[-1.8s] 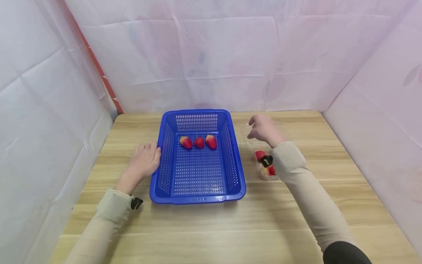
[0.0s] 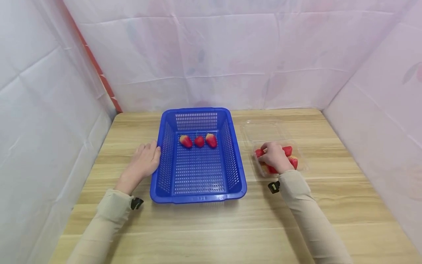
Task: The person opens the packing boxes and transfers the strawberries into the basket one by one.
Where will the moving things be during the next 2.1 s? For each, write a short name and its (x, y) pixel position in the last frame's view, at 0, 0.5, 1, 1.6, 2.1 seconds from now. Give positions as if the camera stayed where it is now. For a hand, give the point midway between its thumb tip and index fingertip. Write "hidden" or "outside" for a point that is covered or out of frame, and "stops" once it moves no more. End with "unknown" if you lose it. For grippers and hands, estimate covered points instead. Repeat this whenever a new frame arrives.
round red strawberry with thin stem: (260, 153) (260, 154) (263, 152) (254, 142) (235, 134)
right hand: (268, 155) (268, 156) (273, 154) (267, 142) (246, 135)

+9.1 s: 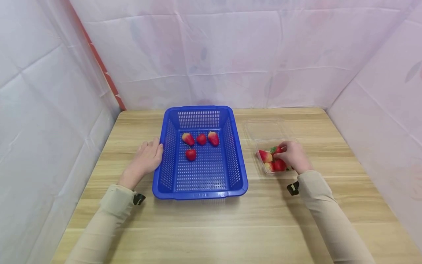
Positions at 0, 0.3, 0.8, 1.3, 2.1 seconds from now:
red strawberry with green leaves: (278, 150) (278, 145) (266, 136) (243, 132) (210, 137)
right hand: (284, 154) (285, 148) (272, 139) (248, 135) (215, 142)

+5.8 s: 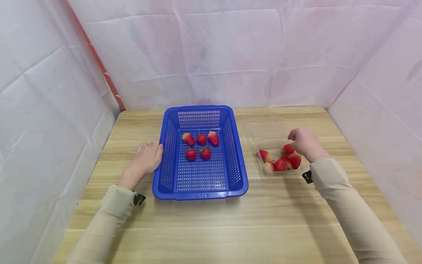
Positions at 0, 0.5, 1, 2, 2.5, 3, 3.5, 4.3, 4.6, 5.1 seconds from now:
small deep red strawberry: (289, 149) (289, 147) (289, 147) (280, 152) (280, 149) (274, 142) (253, 139) (221, 139) (215, 142) (214, 148)
right hand: (299, 142) (300, 147) (299, 150) (290, 156) (289, 152) (282, 145) (260, 142) (226, 145) (219, 146) (221, 151)

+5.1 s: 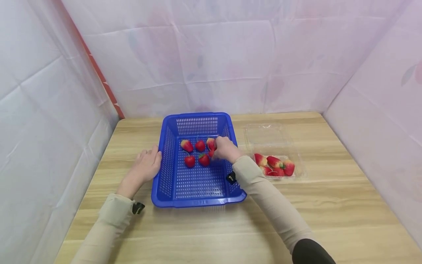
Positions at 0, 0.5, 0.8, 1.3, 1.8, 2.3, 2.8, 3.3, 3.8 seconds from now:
small deep red strawberry: (212, 153) (215, 157) (216, 158) (219, 160) stops

